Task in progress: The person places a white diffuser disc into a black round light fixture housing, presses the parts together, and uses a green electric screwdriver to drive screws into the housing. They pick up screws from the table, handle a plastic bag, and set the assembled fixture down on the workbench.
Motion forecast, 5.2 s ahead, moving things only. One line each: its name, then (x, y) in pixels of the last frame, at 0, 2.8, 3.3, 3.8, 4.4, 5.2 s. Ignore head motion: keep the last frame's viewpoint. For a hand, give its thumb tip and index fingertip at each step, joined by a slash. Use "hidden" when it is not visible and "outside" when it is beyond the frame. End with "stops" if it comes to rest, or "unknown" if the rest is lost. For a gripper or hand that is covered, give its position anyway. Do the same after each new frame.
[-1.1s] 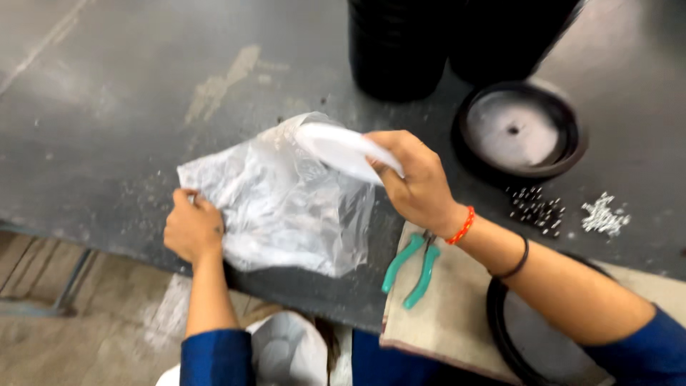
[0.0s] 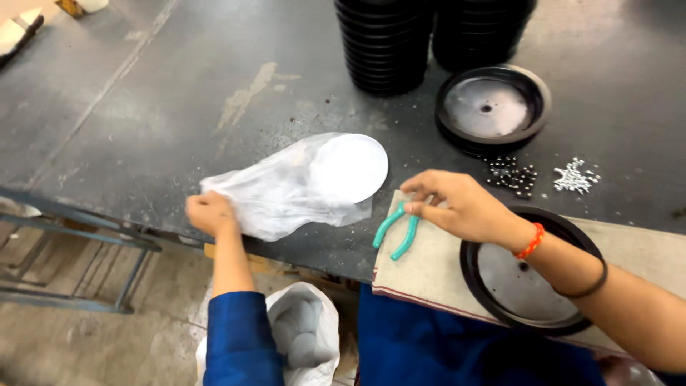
white diffuser disc: (349, 167) (349, 167) (349, 167) (349, 167) (355, 178) (510, 280)
right hand: (409, 206)/(404, 186) (577, 355)/(593, 346) (608, 382)/outside (585, 316)/(597, 323) (588, 240)/(592, 244) (588, 288)/(619, 260)

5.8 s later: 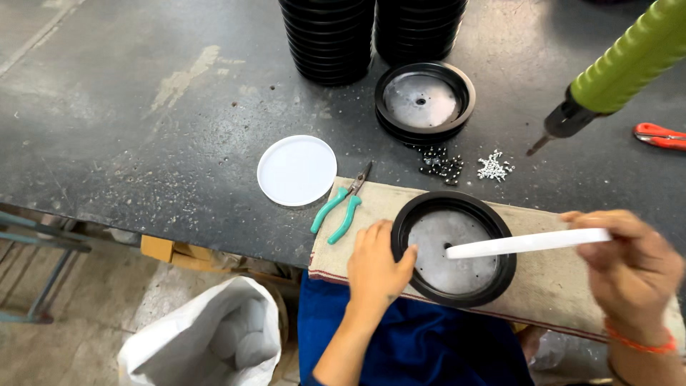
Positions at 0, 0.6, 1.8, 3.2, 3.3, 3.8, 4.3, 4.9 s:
white diffuser disc: (527, 242) (492, 280) hidden hidden hidden hidden hidden hidden
black round fixture housing: (453, 249) (478, 263) (483, 292) (489, 294) (489, 294) (494, 284) (491, 273) (491, 266)
left hand: (406, 240)/(388, 215) (480, 306)/(485, 248) (441, 316)/(485, 277) (492, 322)/(488, 282) (491, 322)/(488, 282) (495, 307)/(488, 259) (490, 292)/(486, 248) (490, 287)/(484, 241)
right hand: (589, 246)/(595, 235) (513, 272)/(530, 247) (499, 313)/(498, 262) (498, 189)/(499, 183) (499, 189)/(499, 185) (539, 278)/(530, 276) (515, 281)/(515, 281) (666, 179)/(639, 182)

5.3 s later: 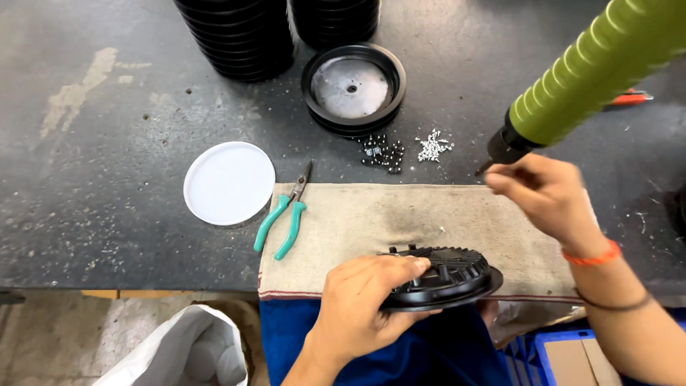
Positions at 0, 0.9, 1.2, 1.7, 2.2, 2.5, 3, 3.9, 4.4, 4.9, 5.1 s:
black round fixture housing: (434, 281) (442, 282) (445, 280) (448, 269) (439, 266) (441, 256) (445, 258) (443, 266) (442, 264) (427, 261) (420, 258)
left hand: (436, 312)/(419, 269) (437, 313)/(428, 272) (441, 312)/(432, 271) (449, 295)/(435, 250) (442, 285)/(441, 240) (453, 278)/(438, 235) (453, 277)/(438, 234) (432, 286)/(429, 242) (431, 286)/(424, 241) (425, 281)/(415, 238) (423, 279)/(407, 237)
right hand: (492, 180)/(491, 172) (439, 236)/(438, 227) (434, 236)/(433, 228) (498, 274)/(479, 247) (485, 275)/(467, 269) (468, 259)/(465, 261) (467, 257)/(466, 261) (458, 272)/(451, 266) (454, 272)/(451, 266) (437, 264)/(434, 258) (433, 260)/(426, 252)

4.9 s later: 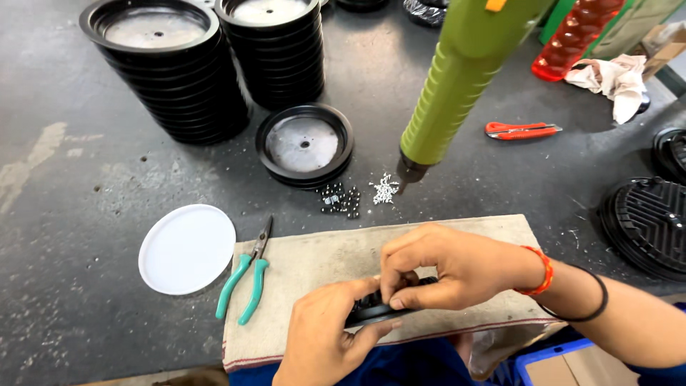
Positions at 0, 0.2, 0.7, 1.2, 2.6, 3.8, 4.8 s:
white diffuser disc: hidden hidden hidden hidden hidden (397, 287) (376, 277)
black round fixture housing: (391, 305) (385, 302) (396, 301) (400, 300) (401, 283) (388, 278) (376, 277)
green electric screwdriver: (459, 75) (459, 75) (459, 75) (459, 75) (516, 207) (494, 161) (408, 124)
left hand: (392, 325)/(376, 283) (390, 323)/(369, 282) (397, 323)/(379, 281) (403, 323)/(384, 279) (409, 299)/(387, 258) (382, 288)/(358, 254) (335, 275)/(324, 259)
right hand: (396, 308)/(394, 302) (392, 305)/(385, 298) (407, 303)/(394, 293) (490, 205)/(491, 188) (554, 169)/(527, 132) (526, 143)/(483, 108) (425, 250)/(420, 237)

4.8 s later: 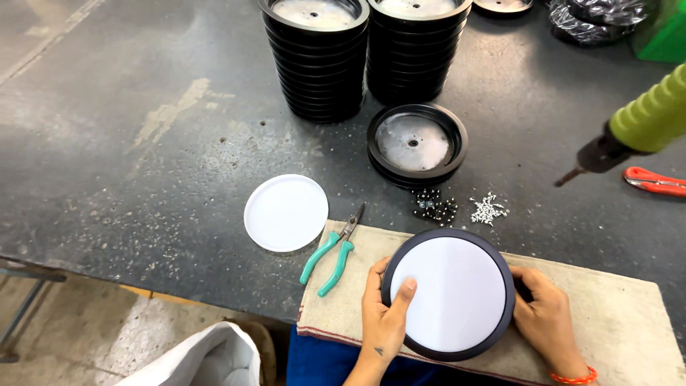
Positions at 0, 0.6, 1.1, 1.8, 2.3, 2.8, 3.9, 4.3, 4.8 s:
white diffuser disc: (448, 294) (447, 290) (448, 291) (444, 277) hidden hidden hidden hidden hidden
black round fixture housing: (448, 294) (447, 291) (448, 291) (445, 276) (462, 321) (451, 358) (467, 347) (475, 337) (477, 332)
left hand: (412, 279)/(401, 260) (413, 279)/(397, 257) (411, 281)/(395, 260) (395, 284)/(384, 256) (436, 344)/(433, 295) outside/(455, 342) outside/(463, 340) (483, 368)/(466, 314) (479, 359)/(463, 305)
right hand: (507, 283)/(505, 269) (505, 280)/(504, 266) (503, 283)/(504, 269) (491, 316)/(487, 291) (477, 337)/(483, 299) (465, 367)/(470, 337) (504, 245)/(502, 240) (524, 362)/(504, 333) (511, 356)/(489, 337)

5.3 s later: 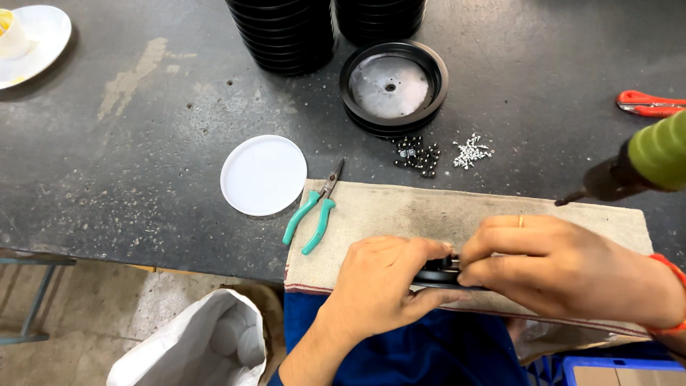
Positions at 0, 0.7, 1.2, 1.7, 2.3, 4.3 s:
black round fixture housing: (452, 273) (455, 263) (455, 260) (461, 261) (458, 257) hidden
green electric screwdriver: (654, 159) (645, 70) (657, 194) (636, 193) (558, 176) (467, 93)
left hand: (459, 298)/(442, 248) (462, 288)/(438, 242) (466, 284)/(440, 236) (470, 285)/(448, 238) (458, 274)/(430, 233) (398, 254)/(391, 245)
right hand: (488, 289)/(471, 278) (559, 118)/(580, 94) (600, 221)/(605, 179) (554, 225)/(580, 180) (537, 180)/(547, 156) outside

